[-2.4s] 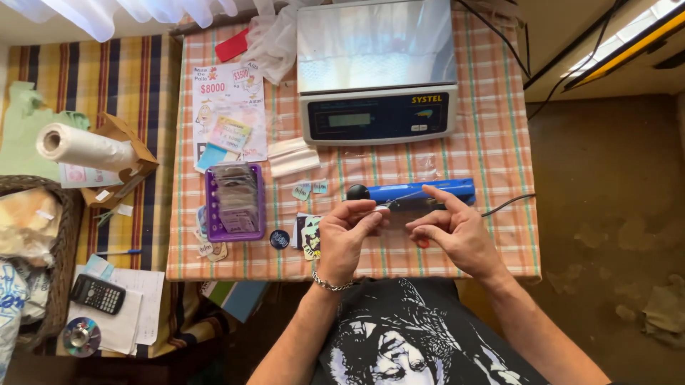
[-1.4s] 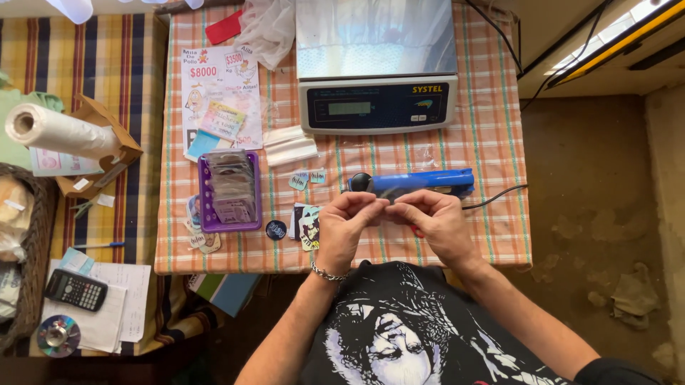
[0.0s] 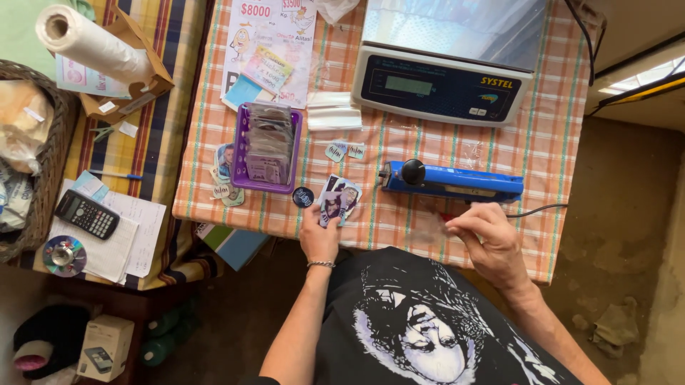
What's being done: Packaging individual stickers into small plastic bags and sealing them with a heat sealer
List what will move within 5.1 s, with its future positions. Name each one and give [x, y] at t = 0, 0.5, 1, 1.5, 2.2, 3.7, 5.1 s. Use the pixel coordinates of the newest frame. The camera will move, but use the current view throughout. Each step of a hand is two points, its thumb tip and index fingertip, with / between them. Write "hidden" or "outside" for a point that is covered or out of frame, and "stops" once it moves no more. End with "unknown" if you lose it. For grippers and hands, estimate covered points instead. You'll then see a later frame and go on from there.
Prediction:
small clear plastic bag: [430, 227] [430, 211] [425, 212] [461, 202] [445, 216] [429, 202] [355, 187]
holographic Elvis sticker: [332, 206] [346, 198] [421, 219] [462, 189] [440, 213] [424, 199] [352, 189]
left hand: [340, 219]/[318, 207] [334, 206]/[334, 212] [407, 225]/[404, 225] [448, 190]/[460, 173] [434, 201]/[443, 201] [423, 210]/[423, 209] [350, 199]/[349, 204]
right hand: [451, 227]/[449, 227] [453, 208]/[450, 212] [454, 225]/[451, 222] [468, 224]/[467, 221] [467, 215]/[470, 214] [448, 226]/[450, 220] [428, 151]/[426, 130]

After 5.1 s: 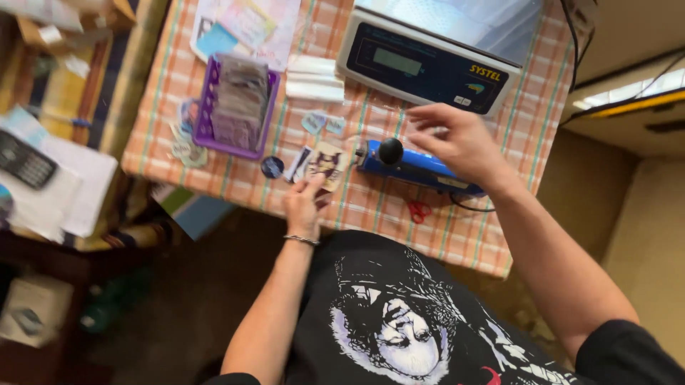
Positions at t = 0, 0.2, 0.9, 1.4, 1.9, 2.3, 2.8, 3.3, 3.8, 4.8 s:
small clear plastic bag: [331, 164] [380, 181] [416, 183] [416, 183] [417, 184] [422, 188] [384, 227] [358, 239] [355, 239] [406, 232]
holographic Elvis sticker: [327, 166] [378, 183] [415, 185] [414, 184] [417, 185] [421, 189] [384, 227] [358, 239] [355, 239] [406, 232]
blue heat sealer: [421, 168] [425, 169] [426, 176] [423, 172] [423, 174] [424, 176] [428, 181] [432, 171] stops
clear plastic offcut: hidden hidden hidden hidden hidden hidden hidden hidden [459, 120] [460, 154]
left hand: [325, 175]/[323, 180] [371, 191]/[369, 195] [409, 193]/[409, 207] [410, 194]/[412, 199] [412, 195]/[413, 196] [421, 202]/[422, 204] [385, 241]/[387, 243] [361, 250]/[362, 252] [357, 249]/[359, 252] [392, 235]/[385, 226]
right hand: [413, 131]/[413, 108] [386, 148]/[377, 127] [378, 158]/[378, 150] [373, 154]/[374, 148] [372, 153]/[374, 148] [373, 153]/[373, 146] [389, 149]/[391, 147] [420, 159]/[422, 154] [462, 116]/[461, 118] [406, 226]/[402, 220]

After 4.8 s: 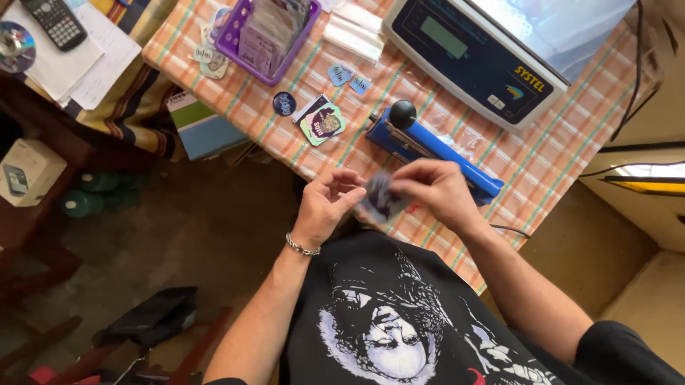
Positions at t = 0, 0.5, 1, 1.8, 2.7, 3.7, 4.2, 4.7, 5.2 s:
small clear plastic bag: [382, 198] [376, 192] [380, 193] [413, 159] [417, 161] [415, 162] [386, 190] [329, 182] [330, 192]
holographic Elvis sticker: [382, 198] [376, 192] [380, 193] [412, 159] [416, 162] [415, 162] [386, 190] [329, 182] [330, 192]
left hand: [369, 200]/[366, 189] [367, 201]/[362, 205] [374, 203]/[370, 207] [408, 169]/[408, 174] [415, 171]/[414, 180] [397, 161]/[397, 161] [372, 198]/[372, 198] [312, 198]/[315, 197] [313, 209]/[315, 208]
right hand: [384, 192]/[382, 184] [392, 185]/[395, 174] [394, 182]/[396, 171] [392, 123]/[391, 118] [392, 118]/[393, 117] [391, 118]/[391, 110] [391, 118]/[391, 110] [438, 114]/[428, 101] [439, 135]/[422, 120]

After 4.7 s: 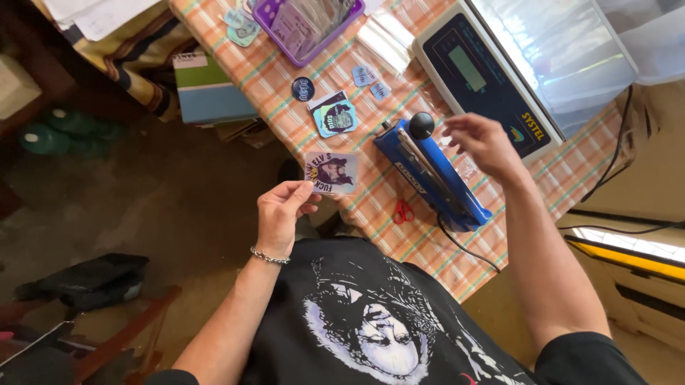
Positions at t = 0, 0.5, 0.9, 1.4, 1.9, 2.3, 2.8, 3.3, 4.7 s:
small clear plastic bag: [331, 173] [329, 182] [249, 129] [213, 35] hidden hidden hidden hidden hidden
holographic Elvis sticker: [331, 173] [329, 182] [249, 129] [213, 35] hidden hidden hidden hidden hidden
left hand: [310, 185]/[313, 185] [310, 195]/[311, 195] [231, 138]/[227, 140] [196, 1]/outside [322, 5]/outside [436, 80]/[442, 75] [430, 147]/[426, 143] [432, 150]/[438, 146] [456, 113]/[463, 103]
right hand: [447, 135]/[440, 121] [442, 155]/[429, 137] [496, 156]/[488, 150] [493, 213]/[491, 209] [364, 292]/[359, 301] [342, 321]/[336, 322] [355, 317]/[348, 321] [362, 312]/[356, 313] [358, 303]/[352, 307]

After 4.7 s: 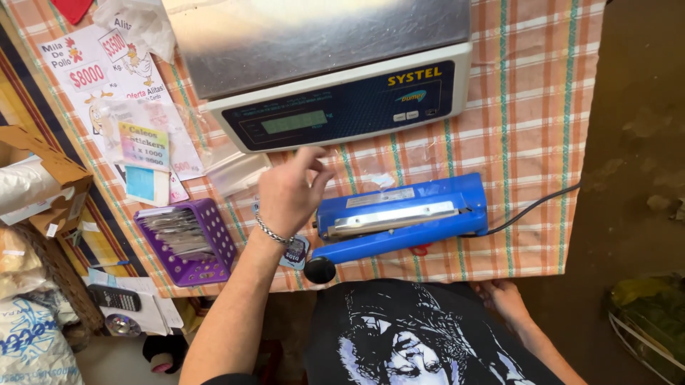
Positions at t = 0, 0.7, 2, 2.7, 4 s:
long clear plastic bag: hidden hidden [163, 321] [332, 343] [373, 342]
left hand: [334, 169]/[325, 159] [291, 267]/[284, 252] [167, 332]/[179, 330] [340, 384]/outside [278, 354]/[285, 351]
right hand: [482, 279]/[479, 287] [443, 283]/[440, 287] [373, 334]/[369, 320] [375, 331]/[366, 334] [417, 340]/[416, 338]

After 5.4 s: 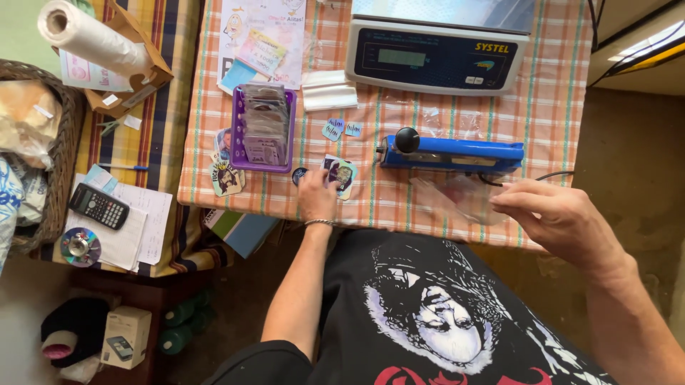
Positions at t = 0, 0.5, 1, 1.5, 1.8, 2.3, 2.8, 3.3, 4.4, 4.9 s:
holographic Dios sticker: [341, 176] [337, 177] [322, 176] [347, 144] [466, 167] [451, 193] hidden hidden [488, 138] [509, 145]
long clear plastic bag: [458, 199] [448, 180] [457, 178] [440, 179] [444, 167] [433, 173] [436, 164] [422, 170] [492, 131] [565, 102]
left hand: [340, 184]/[327, 172] [341, 185]/[320, 186] [316, 184]/[314, 187] [335, 160]/[334, 158] [421, 161]/[431, 146] [436, 197]/[427, 171] [411, 177]/[406, 188] [408, 160]/[395, 165] [397, 176]/[395, 173] [434, 172]/[394, 98]
right hand: [504, 208]/[496, 204] [505, 201]/[499, 199] [513, 197]/[508, 195] [478, 187]/[469, 187] [462, 184]/[463, 178] [450, 169]/[451, 164] [459, 168]/[459, 168] [456, 169]/[461, 167] [558, 83]/[557, 93] [585, 106]/[593, 107]

